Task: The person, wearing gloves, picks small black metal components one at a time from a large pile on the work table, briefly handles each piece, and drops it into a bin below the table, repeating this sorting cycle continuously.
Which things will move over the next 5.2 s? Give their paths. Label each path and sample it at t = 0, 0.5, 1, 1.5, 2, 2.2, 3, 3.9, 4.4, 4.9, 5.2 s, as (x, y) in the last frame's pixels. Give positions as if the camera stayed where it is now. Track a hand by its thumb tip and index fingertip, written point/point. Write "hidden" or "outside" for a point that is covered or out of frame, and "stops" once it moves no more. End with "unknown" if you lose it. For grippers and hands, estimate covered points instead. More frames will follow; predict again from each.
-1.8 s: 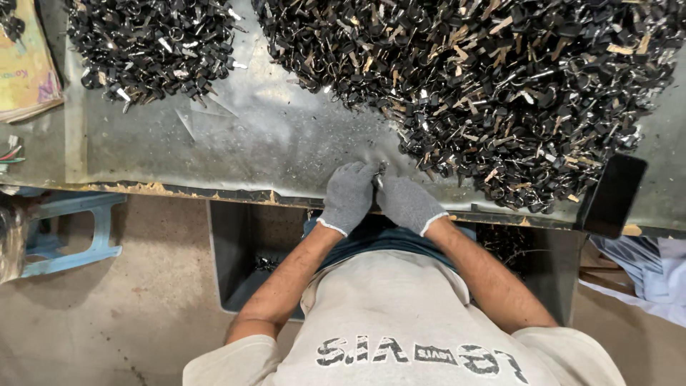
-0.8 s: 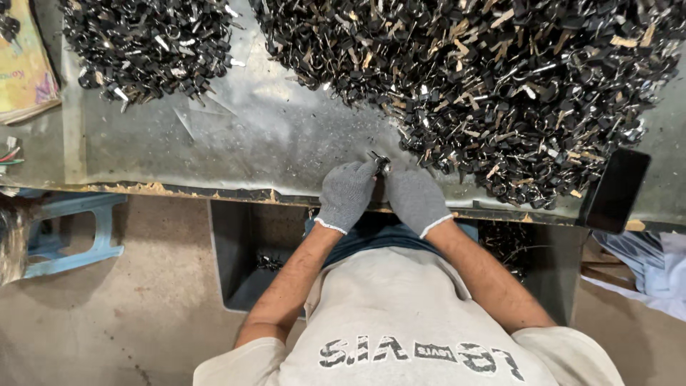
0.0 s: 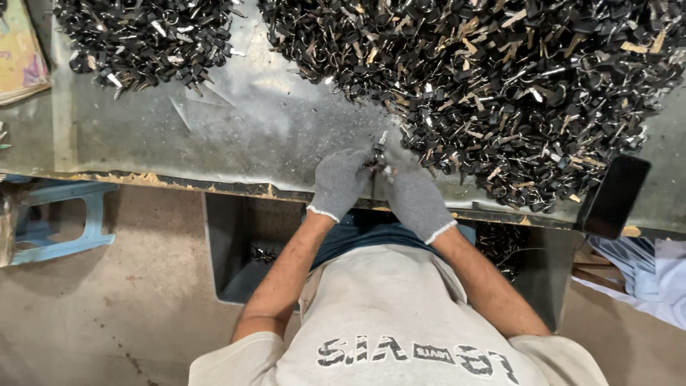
left hand: (368, 169)/(372, 156) (368, 172)/(370, 159) (365, 171)/(369, 161) (364, 174)/(375, 159) (368, 179)/(365, 174) (369, 181)/(365, 179) (393, 98)/(384, 79) (370, 170)/(371, 158) (374, 169)/(379, 158) (375, 169)/(378, 161) (380, 176)/(367, 145)
right hand: (386, 181)/(387, 154) (398, 177)/(402, 163) (392, 173)/(398, 161) (383, 179)/(389, 162) (392, 189)/(395, 175) (381, 187)/(387, 183) (385, 183)/(388, 149) (391, 175)/(404, 171) (391, 182)/(393, 169) (399, 178)/(403, 171) (396, 188)/(398, 172)

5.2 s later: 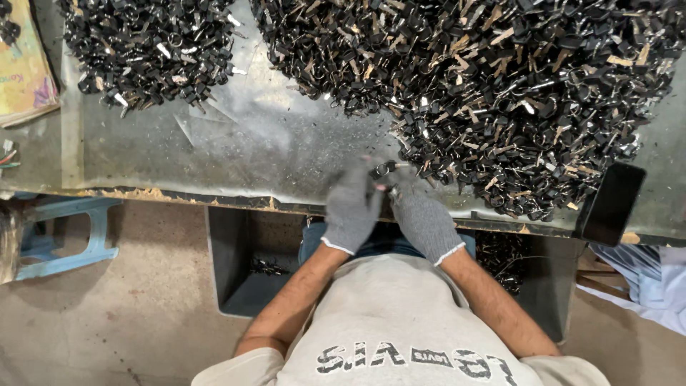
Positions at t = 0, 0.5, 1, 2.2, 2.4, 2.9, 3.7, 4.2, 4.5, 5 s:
black-headed keys on a ring: hidden hidden hidden hidden hidden hidden hidden hidden (389, 156) (375, 173)
left hand: (379, 187)/(366, 157) (374, 180)/(374, 165) (372, 179)/(374, 167) (369, 183)/(375, 166) (372, 183)/(380, 170) (374, 184)/(372, 174) (374, 190)/(379, 174) (401, 157)/(394, 143) (380, 160)/(379, 146) (369, 186)/(373, 147)
right hand: (395, 199)/(398, 183) (397, 201)/(406, 172) (391, 186)/(397, 177) (394, 194)/(396, 178) (390, 195)/(395, 191) (395, 192)/(398, 156) (399, 190)/(412, 164) (397, 206)/(402, 191) (397, 208)/(406, 165) (391, 204)/(403, 181)

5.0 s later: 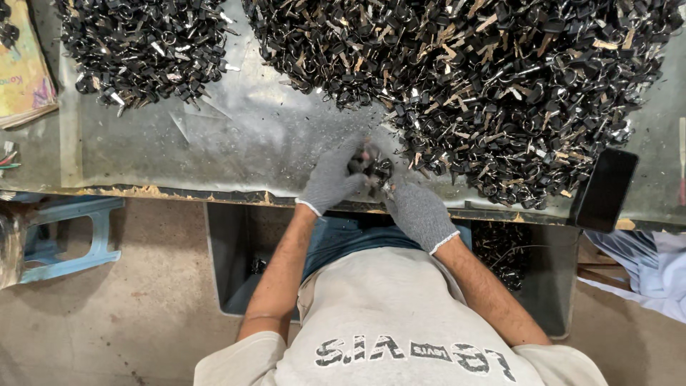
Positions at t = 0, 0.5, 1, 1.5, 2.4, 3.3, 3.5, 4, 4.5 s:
small metal trimming blade: (387, 187) (390, 175) (390, 171) (389, 166) (369, 184) hidden hidden hidden (383, 179)
left hand: (364, 180)/(367, 140) (361, 172)/(359, 156) (362, 178)/(367, 168) (365, 179)/(366, 170) (369, 159)/(373, 136) (367, 177)/(367, 170) (366, 175)/(369, 169) (361, 175)/(359, 143) (325, 188)/(344, 178)
right hand: (387, 197)/(398, 174) (388, 187)/(393, 176) (387, 184)/(391, 176) (383, 179)/(390, 178) (371, 194)/(378, 185) (384, 184)/(387, 155) (391, 184)/(394, 145) (384, 172)/(393, 165) (383, 187)/(388, 189)

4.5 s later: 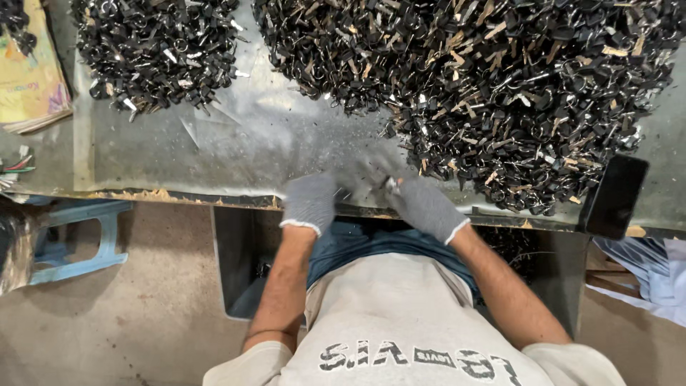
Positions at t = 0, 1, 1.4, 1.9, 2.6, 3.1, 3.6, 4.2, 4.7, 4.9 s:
left hand: (332, 193)/(351, 183) (370, 176)/(375, 163) (368, 173)/(375, 160) (378, 194)/(374, 183) (380, 181)/(379, 169) (378, 176)/(381, 169) (381, 176)/(384, 171) (400, 119)/(406, 101) (400, 160)/(410, 138) (387, 173)/(397, 161)
right hand: (390, 192)/(394, 194) (387, 188)/(400, 175) (389, 188)/(399, 182) (389, 184)/(395, 172) (402, 194)/(409, 186) (403, 182)/(411, 169) (404, 184)/(407, 175) (392, 190)/(401, 167) (391, 198)/(398, 186) (401, 191)/(410, 182)

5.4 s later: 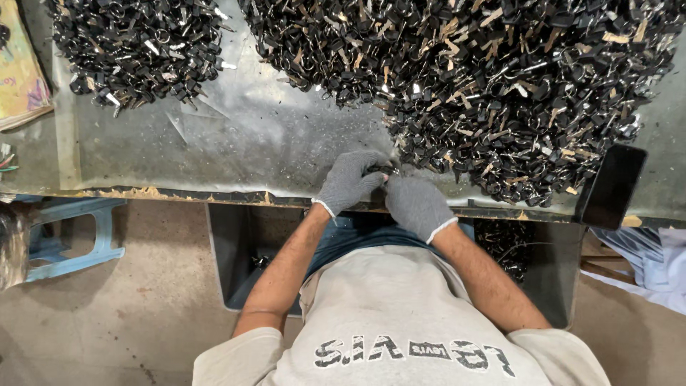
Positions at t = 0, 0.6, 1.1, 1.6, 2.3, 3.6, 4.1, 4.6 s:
black-headed keys on a ring: (384, 170) (376, 169) (378, 159) (378, 159) (380, 161) (381, 155) hidden hidden
small metal trimming blade: hidden (384, 202) hidden hidden hidden hidden (383, 178) (385, 175)
left hand: (381, 176)/(386, 162) (374, 169)/(369, 151) (368, 172)/(370, 158) (367, 170)/(363, 149) (370, 174)/(372, 159) (369, 171)/(370, 158) (383, 143)/(393, 121) (367, 140)/(366, 116)
right hand: (390, 193)/(392, 191) (385, 211)/(391, 206) (381, 180)/(393, 168) (394, 179)/(398, 170) (391, 178)/(398, 166) (390, 176)/(396, 156) (388, 194)/(398, 181) (387, 188)/(392, 152)

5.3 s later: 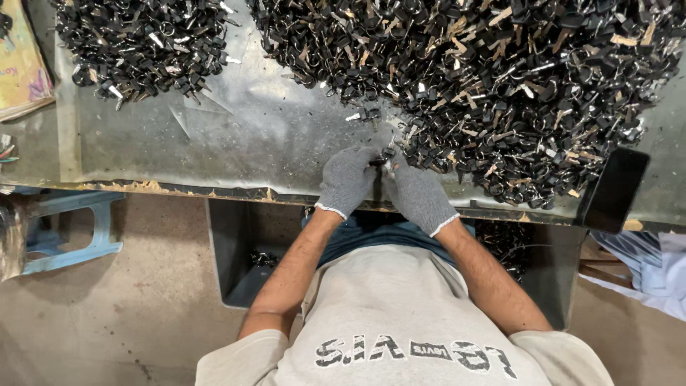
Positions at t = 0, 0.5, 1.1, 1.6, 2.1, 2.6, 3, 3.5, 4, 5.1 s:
black-headed keys on a ring: (366, 115) (366, 115) (366, 115) (366, 115) (366, 115) (366, 115) (366, 115) (366, 115) (366, 115) (385, 147)
left hand: (370, 168)/(375, 154) (373, 173)/(377, 155) (375, 170)/(376, 152) (368, 174)/(375, 160) (372, 176)/(371, 161) (369, 175)/(377, 165) (363, 174)/(361, 161) (378, 154)/(387, 134) (375, 165)/(377, 147) (377, 159)/(377, 137)
right hand: (387, 182)/(400, 167) (390, 183)/(401, 173) (388, 175)/(396, 158) (393, 184)/(395, 174) (391, 179)/(400, 174) (391, 185)/(394, 158) (384, 189)/(390, 176) (388, 201)/(398, 187) (394, 187)/(401, 149) (394, 193)/(400, 158)

